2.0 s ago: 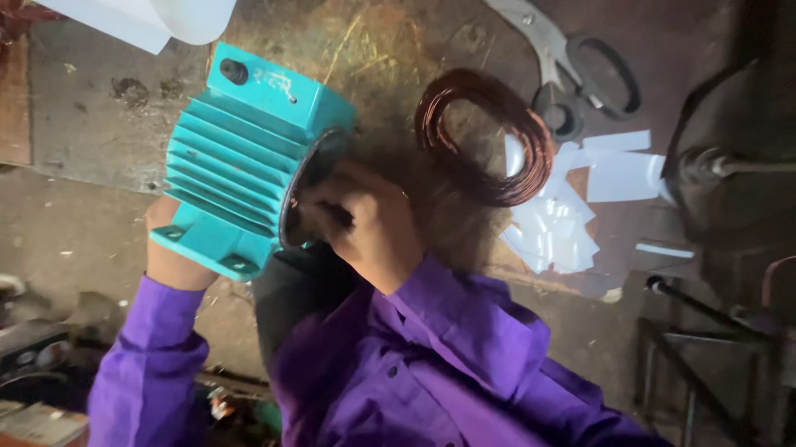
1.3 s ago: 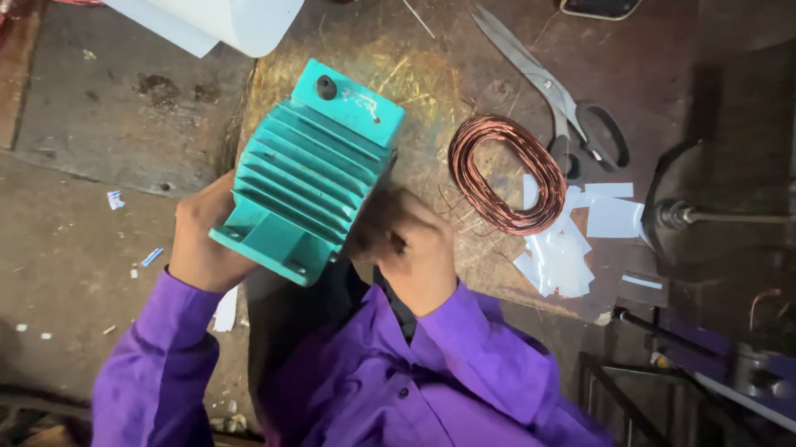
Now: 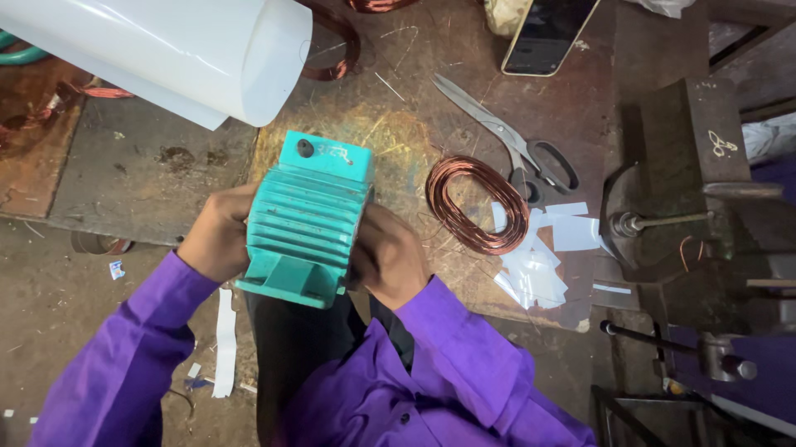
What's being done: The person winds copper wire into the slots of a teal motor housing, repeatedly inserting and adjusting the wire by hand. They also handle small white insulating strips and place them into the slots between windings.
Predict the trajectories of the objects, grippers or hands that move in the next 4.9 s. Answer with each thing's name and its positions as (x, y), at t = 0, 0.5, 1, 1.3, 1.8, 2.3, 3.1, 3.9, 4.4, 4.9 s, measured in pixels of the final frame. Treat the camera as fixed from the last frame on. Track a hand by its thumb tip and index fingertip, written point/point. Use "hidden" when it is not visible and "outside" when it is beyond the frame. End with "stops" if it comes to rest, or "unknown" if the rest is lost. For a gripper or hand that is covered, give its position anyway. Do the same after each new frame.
teal motor housing: (308, 220) (303, 224) (304, 220) (298, 223) (305, 217) (301, 210) (289, 207) stops
left hand: (285, 234)/(292, 217) (275, 239)/(278, 221) (267, 232)/(277, 194) (263, 230)/(253, 218) (289, 200)/(280, 143) (268, 191)/(267, 174) (254, 203)/(252, 186) (264, 206)/(263, 198) (260, 192)/(252, 183) (279, 200)/(271, 193)
right hand: (351, 251)/(340, 229) (347, 252)/(333, 229) (347, 248)/(338, 223) (344, 247)/(356, 224) (331, 228)/(369, 183) (373, 205)/(380, 167) (366, 239)/(355, 206) (354, 235)/(352, 222) (332, 238)/(339, 229) (332, 240)/(344, 223)

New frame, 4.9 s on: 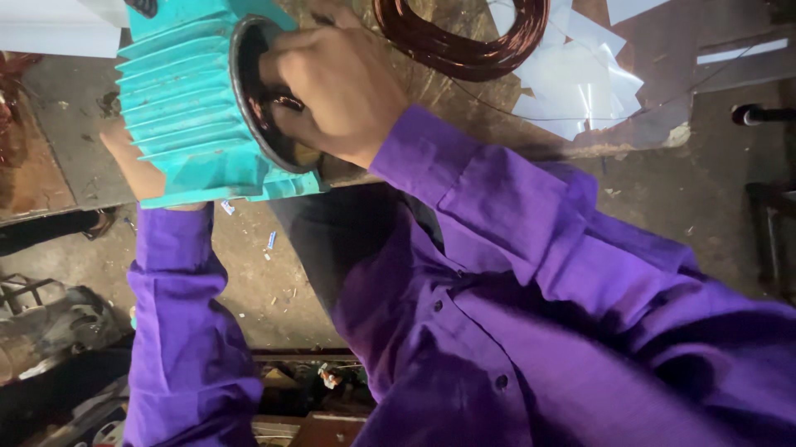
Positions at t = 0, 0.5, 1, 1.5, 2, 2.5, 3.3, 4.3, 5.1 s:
teal motor housing: (211, 99) (216, 91) (222, 92) (213, 84) (207, 87) (223, 95) (211, 107) (220, 104) (223, 83)
left hand: (206, 94)/(201, 89) (225, 48)/(216, 37) (206, 98)/(200, 84) (206, 92)/(196, 70) (201, 80)/(190, 54) (202, 117)/(196, 100) (173, 105)/(184, 94) (191, 103)/(183, 90) (204, 100)/(187, 70)
right hand: (278, 117)/(278, 87) (288, 99)/(281, 67) (292, 93)/(290, 71) (289, 86)/(275, 51) (283, 93)/(281, 62) (286, 87)/(290, 63) (302, 128)/(306, 106) (288, 113)/(294, 99) (299, 77)/(294, 60)

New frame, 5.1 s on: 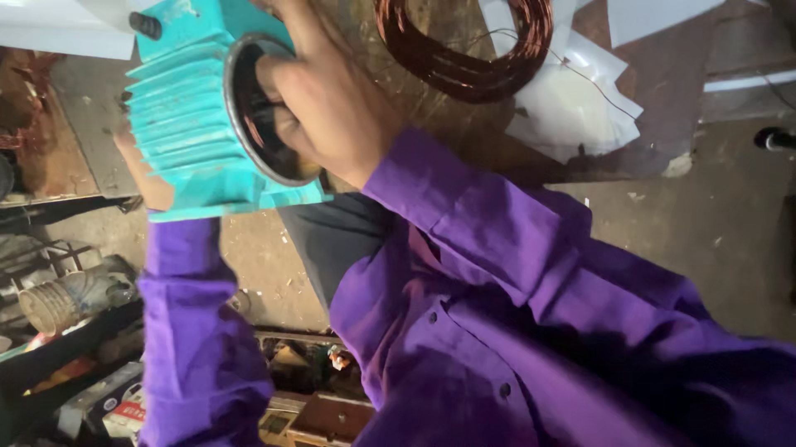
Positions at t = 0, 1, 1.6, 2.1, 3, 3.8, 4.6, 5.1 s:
teal motor housing: (218, 109) (222, 109) (219, 111) (222, 93) (230, 104) (233, 107) (221, 102) (231, 111)
left hand: (204, 122)/(187, 94) (203, 122)/(196, 102) (209, 117)/(208, 101) (216, 114)/(216, 96) (190, 116)/(190, 115) (207, 107)/(205, 100) (221, 120)/(216, 110) (212, 134)/(201, 105)
right hand: (287, 104)/(281, 88) (281, 135)/(283, 128) (283, 118)/(283, 106) (297, 102)/(298, 98) (298, 111)/(306, 109) (288, 125)/(277, 99) (293, 108)/(295, 101) (294, 114)/(302, 113)

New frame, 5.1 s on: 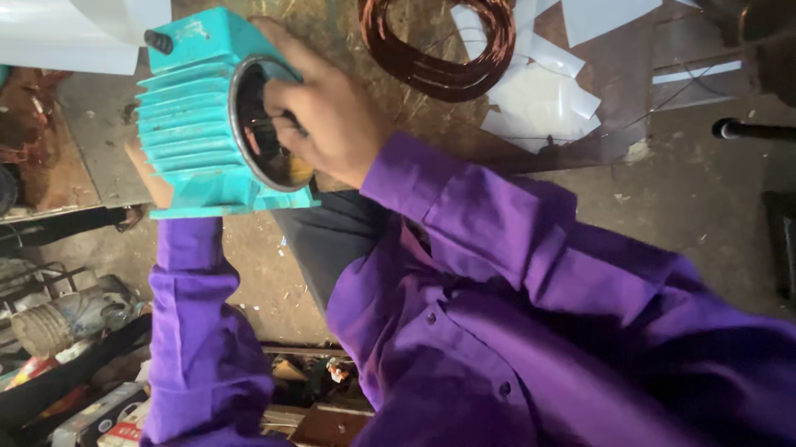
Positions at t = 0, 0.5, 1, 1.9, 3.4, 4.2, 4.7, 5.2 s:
teal motor housing: (224, 114) (225, 114) (228, 115) (213, 140) stops
small white insulating strip: hidden hidden hidden hidden (424, 265) (393, 240) (243, 127) hidden
left hand: (206, 137)/(196, 110) (203, 134)/(202, 114) (211, 130)/(201, 118) (142, 277)/(147, 217) (413, 287)/(395, 256) (358, 257)/(363, 240) (151, 228)/(150, 220) (185, 121)/(186, 94)
right hand: (283, 116)/(291, 115) (296, 114)/(302, 108) (278, 117)/(282, 104) (508, 202)/(518, 153) (453, 253)/(444, 237) (431, 232)/(427, 217) (261, 128)/(259, 111) (254, 136)/(264, 126)

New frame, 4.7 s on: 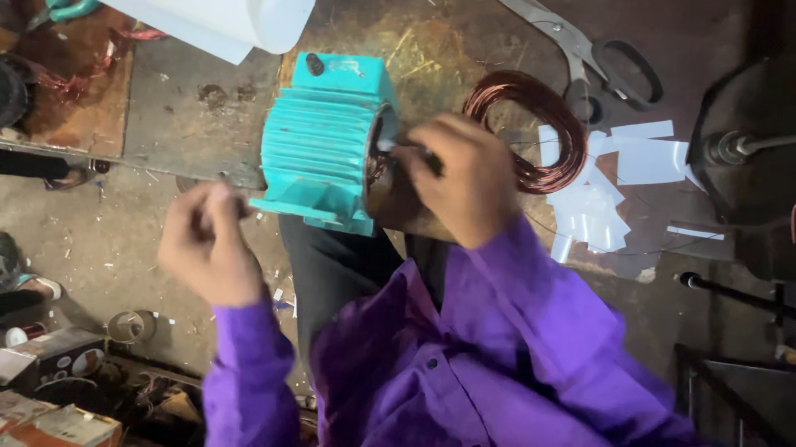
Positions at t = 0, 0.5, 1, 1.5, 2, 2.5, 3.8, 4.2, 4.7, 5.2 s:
teal motor housing: (326, 142) (327, 140) (326, 144) (350, 132) (358, 131) (365, 144) (334, 155) (332, 162) (343, 170) (346, 157)
small white insulating strip: (387, 145) hidden hidden hidden hidden hidden (388, 158) (388, 163) hidden hidden
left hand: (225, 192)/(223, 185) (291, 115)/(301, 95) (301, 125)/(306, 107) (308, 135)/(302, 120) (305, 123)/(298, 87) (314, 121)/(303, 91) (311, 141)/(309, 125) (296, 125)/(305, 122) (317, 152)/(324, 125) (321, 152)/(317, 116)
right hand: (401, 152)/(408, 139) (380, 154)/(392, 150) (377, 151)/(385, 140) (380, 154)/(380, 139) (406, 138)/(408, 107) (411, 146)/(414, 113) (392, 169)/(402, 158) (389, 169)/(403, 164) (387, 194)/(399, 176) (401, 173)/(412, 159)

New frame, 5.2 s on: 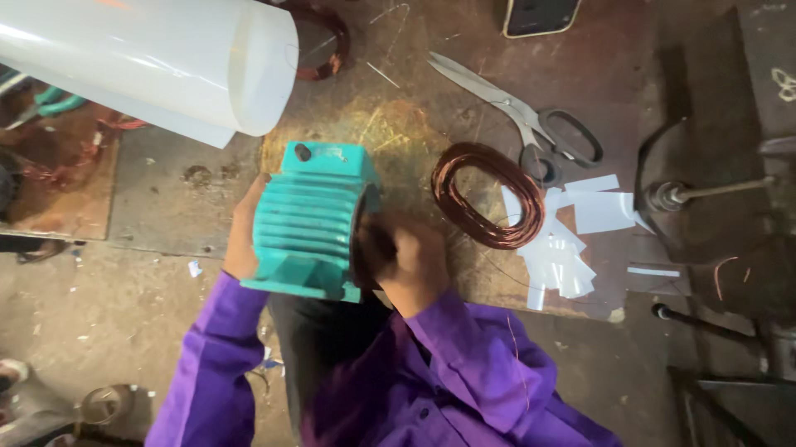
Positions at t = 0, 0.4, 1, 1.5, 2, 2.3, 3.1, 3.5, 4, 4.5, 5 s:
teal motor housing: (311, 221) (307, 217) (307, 227) (308, 215) (307, 216) (307, 224) (290, 217) (298, 212) (305, 235) (307, 226) (300, 231)
left hand: (289, 217)/(286, 185) (293, 217)/(292, 187) (293, 223)/(296, 187) (277, 213)/(270, 200) (274, 223)/(263, 222) (190, 272)/(246, 244) (321, 292)/(293, 281) (318, 275)/(300, 261) (329, 279)/(315, 269) (332, 277)/(319, 267) (322, 298)/(292, 289)
right hand: (360, 233)/(370, 220) (356, 230)/(361, 225) (358, 233)/(362, 227) (369, 229)/(368, 213) (383, 227)/(386, 213) (386, 243)/(378, 222) (340, 263)/(330, 247) (346, 258)/(340, 244) (346, 271)/(335, 257) (349, 269)/(341, 256) (360, 270)/(359, 256)

